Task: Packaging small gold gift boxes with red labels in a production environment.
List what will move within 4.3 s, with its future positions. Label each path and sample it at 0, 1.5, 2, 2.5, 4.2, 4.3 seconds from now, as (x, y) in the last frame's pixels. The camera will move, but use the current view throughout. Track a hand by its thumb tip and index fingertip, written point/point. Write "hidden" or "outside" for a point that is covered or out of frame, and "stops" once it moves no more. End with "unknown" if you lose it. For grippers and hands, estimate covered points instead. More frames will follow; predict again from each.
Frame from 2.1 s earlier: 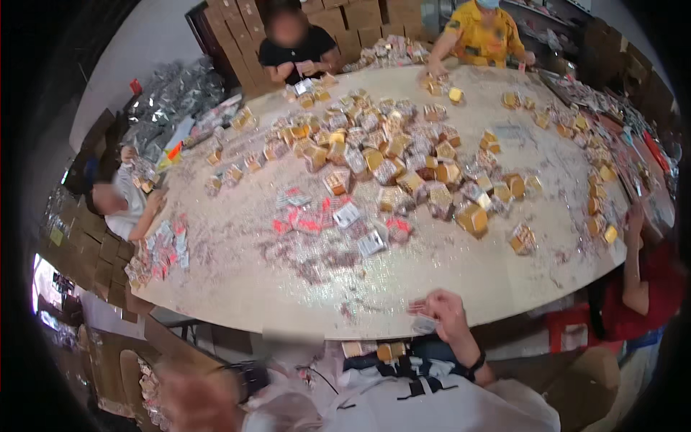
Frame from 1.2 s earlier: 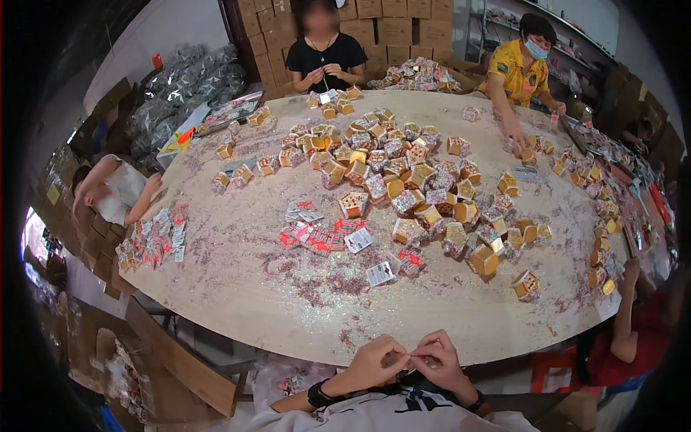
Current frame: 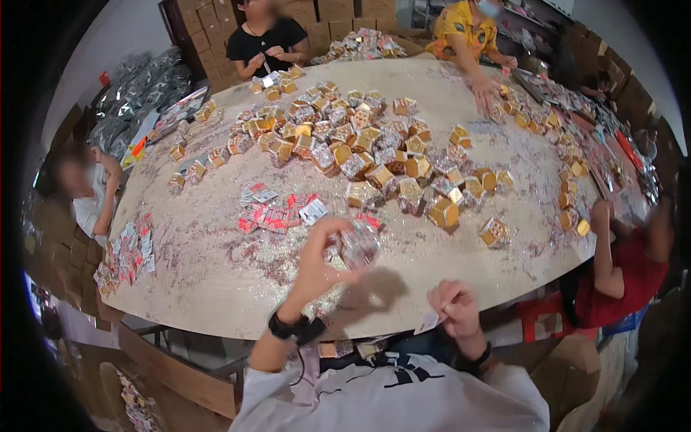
glittery gold house-shaped box: (357, 245) (376, 332) (373, 331) (379, 325) stops
left hand: (358, 265)/(345, 224) (381, 352)/(381, 317) (374, 331)/(380, 318) (381, 340)/(379, 309) (380, 343)/(371, 307) (380, 342)/(370, 307)
right hand: (442, 307)/(445, 303) (398, 337)/(399, 331) (389, 333)/(391, 328) (396, 331)/(398, 327) (393, 335)/(391, 329) (393, 335)/(391, 328)

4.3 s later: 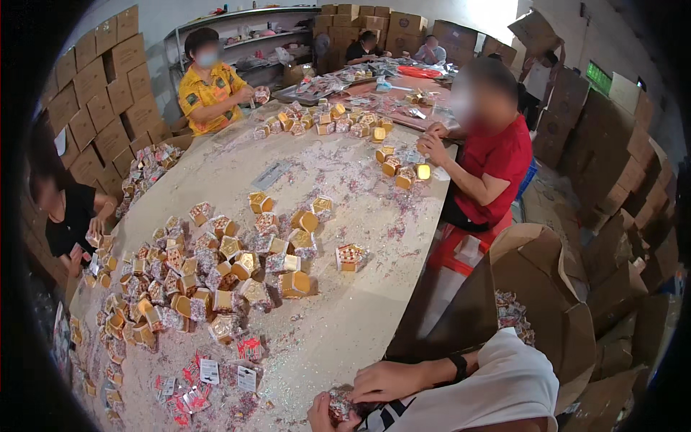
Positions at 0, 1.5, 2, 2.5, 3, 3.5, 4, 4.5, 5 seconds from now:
glittery gold house-shaped box: (341, 405) (343, 405) (344, 406) (343, 402) outside outside outside (372, 394) (366, 396)
glittery gold house-shaped box: hidden hidden hidden hidden hidden hidden (393, 368) (407, 393) (419, 387)
bunch of red striped tags: hidden hidden hidden hidden hidden hidden (406, 351) (366, 354) (359, 360)
left hand: (361, 411)/(324, 396) (356, 412)/(329, 396) (357, 414)/(328, 396) (349, 409)/(326, 396) outside outside outside (385, 406)/(361, 389) (369, 408)/(355, 398)
right hand: (361, 401)/(354, 398) (356, 400)/(357, 399) (352, 400)/(349, 396) (357, 406)/(340, 393) (379, 420)/(355, 416) (377, 403)/(368, 399) (397, 356)/(392, 355) (365, 342)/(362, 363) (388, 361)/(365, 364)

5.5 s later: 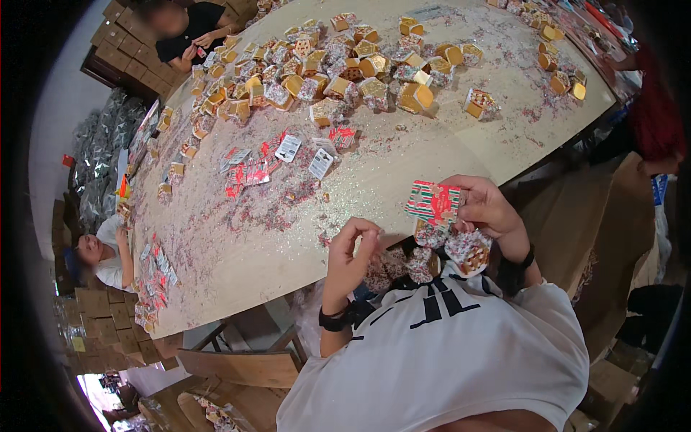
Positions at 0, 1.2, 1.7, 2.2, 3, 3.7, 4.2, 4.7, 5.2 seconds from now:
glittery gold house-shaped box: (431, 231) (389, 246) (410, 235) (378, 278) hidden hidden hidden hidden hidden
glittery gold house-shaped box: (469, 253) (341, 238) (337, 249) (334, 256) (329, 278) hidden hidden hidden hidden
bunch of red striped tags: (433, 202) (370, 271) (385, 244) hidden hidden hidden hidden hidden hidden
left hand: (377, 234)/(378, 232) (362, 325)/(366, 320) (372, 273)/(379, 246) outside (349, 364)/(338, 328) (413, 262)/(415, 224) (366, 279)/(361, 245) (424, 266)/(421, 243) (415, 258)/(411, 249)
right hand: (458, 211)/(438, 188) (378, 177)/(374, 157) (427, 229)/(417, 201) (403, 203)/(391, 174) (433, 232)/(423, 219) (435, 219)/(432, 211) (437, 228)/(430, 222) (436, 231)/(433, 227) (421, 251)/(416, 246)

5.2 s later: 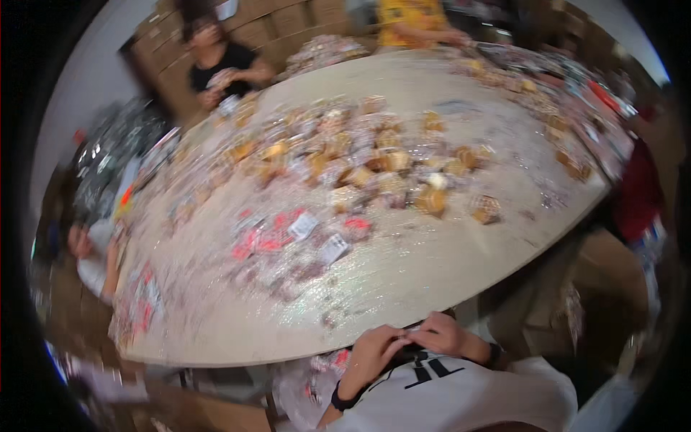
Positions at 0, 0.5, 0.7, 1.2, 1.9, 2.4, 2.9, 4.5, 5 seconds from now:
left hand: (408, 346)/(405, 338) (398, 342)/(399, 333) (394, 338)/(394, 332) (399, 349)/(398, 341) (383, 331)/(377, 321) (360, 335)/(360, 325) (347, 319)/(343, 317) (344, 328)/(344, 319) (373, 341)/(377, 335)
right hand: (413, 340)/(409, 336) (412, 330)/(411, 328) (408, 329)/(406, 328) (406, 343)/(407, 339) (387, 327)/(387, 329) (371, 334)/(372, 337) (354, 318)/(354, 314) (370, 314)/(363, 319) (382, 334)/(379, 336)

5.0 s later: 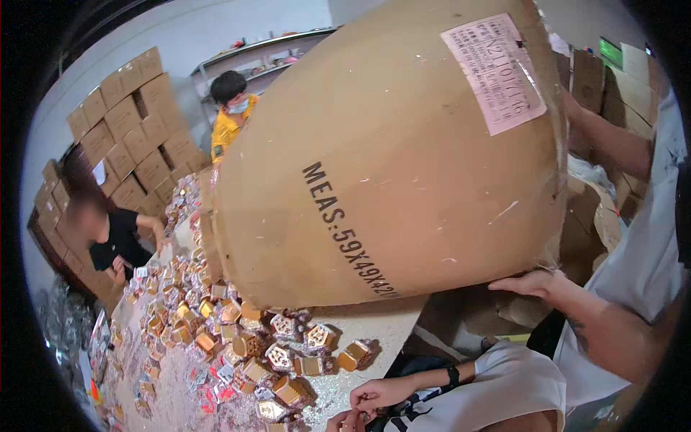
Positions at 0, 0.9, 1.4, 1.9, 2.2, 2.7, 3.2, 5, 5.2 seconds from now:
left hand: (356, 417)/(353, 411) (368, 411)/(361, 408) (383, 411)/(383, 407) (378, 420)/(378, 412) (356, 419)/(357, 419) (347, 415)/(348, 413) (362, 425)/(354, 421) (307, 430)/(285, 428) (307, 430)/(285, 429)
right hand: (357, 408)/(358, 411) (369, 402)/(369, 398) (376, 402)/(377, 399) (371, 412)/(372, 408) (375, 419)/(368, 418) (353, 409)/(352, 408) (369, 421)/(370, 419) (316, 422)/(309, 419) (317, 423)/(311, 420)

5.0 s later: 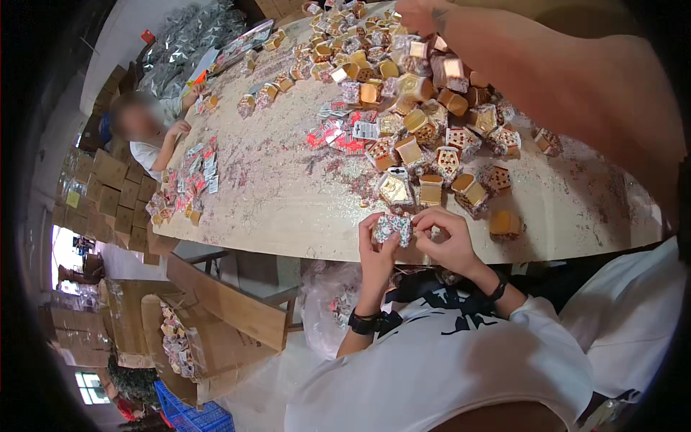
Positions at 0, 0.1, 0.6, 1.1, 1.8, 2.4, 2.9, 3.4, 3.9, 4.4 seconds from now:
glittery gold house-shaped box: (392, 229) (392, 230) (394, 234) (400, 238) (393, 238) (382, 242) (393, 241) (406, 241) (418, 218) (440, 222)
left hand: (398, 234)/(382, 215) (397, 235)/(381, 216) (404, 240)/(379, 219) (410, 245)/(382, 224) (401, 244)/(377, 224) (396, 255)/(367, 231) (401, 248)/(380, 225) (416, 252)/(386, 224) (375, 227)/(370, 213) (405, 225)/(394, 188)
right hand: (421, 237)/(420, 230) (420, 239)/(420, 233) (420, 239)/(422, 235) (424, 240)/(426, 239) (412, 245)/(411, 240) (407, 268)/(404, 239) (415, 270)/(414, 235) (415, 253)/(412, 208) (420, 243)/(419, 201) (429, 239)/(444, 200)

